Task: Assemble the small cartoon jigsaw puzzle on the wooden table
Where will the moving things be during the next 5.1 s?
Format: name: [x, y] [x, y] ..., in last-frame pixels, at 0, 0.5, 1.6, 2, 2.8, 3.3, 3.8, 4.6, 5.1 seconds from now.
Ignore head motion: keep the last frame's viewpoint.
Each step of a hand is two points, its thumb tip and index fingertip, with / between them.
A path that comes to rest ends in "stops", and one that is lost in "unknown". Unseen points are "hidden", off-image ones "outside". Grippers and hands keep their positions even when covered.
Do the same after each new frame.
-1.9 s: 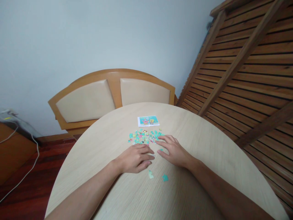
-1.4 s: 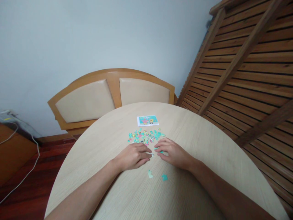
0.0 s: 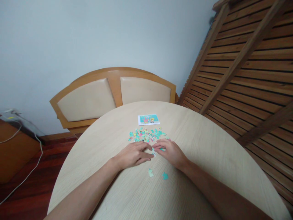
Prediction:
puzzle piece with dark spot: hidden hidden hidden hidden hidden hidden hidden [168, 147] [166, 154]
left hand: [150, 161]/[155, 158] [151, 161]/[154, 158] [151, 160]/[155, 158] [152, 161]/[156, 158] [153, 162]/[156, 160] [145, 148]/[147, 149] [153, 163]/[159, 155] [152, 161]/[158, 158] [151, 163]/[156, 162]
right hand: [155, 149]/[152, 149] [156, 148]/[153, 148] [157, 150]/[156, 149] [156, 151]/[157, 150] [161, 142]/[161, 142] [169, 138]/[168, 137] [164, 139]/[160, 135] [173, 149]/[165, 146] [170, 154]/[165, 157]

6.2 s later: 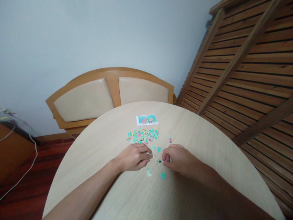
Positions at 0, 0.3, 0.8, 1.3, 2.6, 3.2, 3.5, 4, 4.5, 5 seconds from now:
left hand: [148, 161]/[153, 160] [149, 161]/[153, 160] [149, 161]/[153, 159] [149, 161]/[154, 160] [149, 159]/[153, 160] [149, 161]/[153, 161] [148, 160]/[153, 159] [144, 148]/[148, 143] [137, 142]/[140, 139] [135, 140]/[136, 137]
right hand: [165, 162]/[164, 163] [164, 164]/[158, 159] [162, 164]/[159, 161] [164, 164]/[161, 162] [163, 164]/[161, 160] [161, 162]/[158, 159] [164, 164]/[162, 161] [157, 147]/[155, 136] [159, 146]/[158, 137] [155, 133]/[154, 133]

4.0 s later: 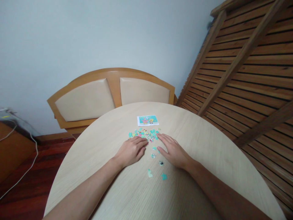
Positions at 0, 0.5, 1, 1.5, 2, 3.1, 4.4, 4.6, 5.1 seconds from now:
left hand: [145, 149]/[149, 144] [138, 143]/[141, 140] [136, 141]/[137, 138] [131, 138]/[132, 138] [131, 140]/[131, 141] [132, 145]/[133, 145] unknown
right hand: [158, 148]/[155, 136] [160, 146]/[159, 138] [156, 134]/[155, 133] [155, 132]/[154, 133] [165, 142]/[165, 145] [160, 147]/[158, 148] [157, 161]/[155, 154] [153, 162]/[150, 154] [154, 159]/[155, 155]

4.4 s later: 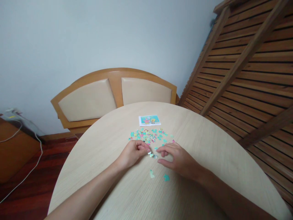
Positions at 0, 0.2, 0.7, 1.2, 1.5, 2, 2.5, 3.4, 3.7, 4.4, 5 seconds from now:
green and white puzzle piece: hidden [154, 158] [156, 155] [158, 152] [156, 151] [156, 150] [156, 152] [156, 153] [156, 152] stops
right hand: [159, 162]/[158, 155] [155, 163]/[152, 154] [156, 159]/[157, 155] [159, 155]/[159, 152] [161, 151]/[155, 152] [157, 149]/[156, 148] [157, 148]/[154, 149] [156, 151]/[154, 152] [160, 147]/[155, 147] [160, 151]/[157, 149] [159, 151]/[159, 149]

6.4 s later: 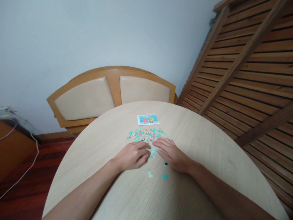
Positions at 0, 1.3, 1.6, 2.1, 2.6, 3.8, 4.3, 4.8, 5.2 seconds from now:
blue and pink puzzle piece: hidden [159, 142] [158, 147] [158, 150] [158, 152] [159, 153] [160, 155] stops
left hand: [147, 155]/[151, 155] [152, 159]/[157, 153] [152, 158]/[155, 154] stops
right hand: [158, 152]/[152, 146] [160, 144]/[155, 137] [163, 150]/[156, 149] [161, 152]/[158, 148] [161, 153]/[159, 150] [160, 156]/[162, 152] [161, 156]/[162, 155] [164, 159]/[159, 158] [162, 157]/[160, 154]

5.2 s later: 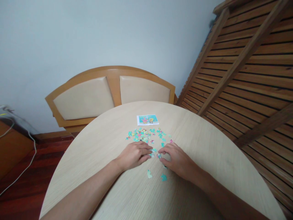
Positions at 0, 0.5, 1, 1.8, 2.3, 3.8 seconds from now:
blue and pink puzzle piece: [159, 156] [160, 159] [156, 162] [153, 161] [153, 156] [153, 154]
left hand: [151, 157]/[154, 155] [150, 156]/[157, 154] [150, 159]/[153, 159] [148, 157]/[151, 159] [149, 162]/[151, 156] [147, 155]/[148, 157]
right hand: [162, 158]/[159, 154] [162, 161]/[160, 158] [157, 165]/[158, 160] [154, 163]/[155, 159] [155, 157]/[154, 153] [156, 157]/[153, 153]

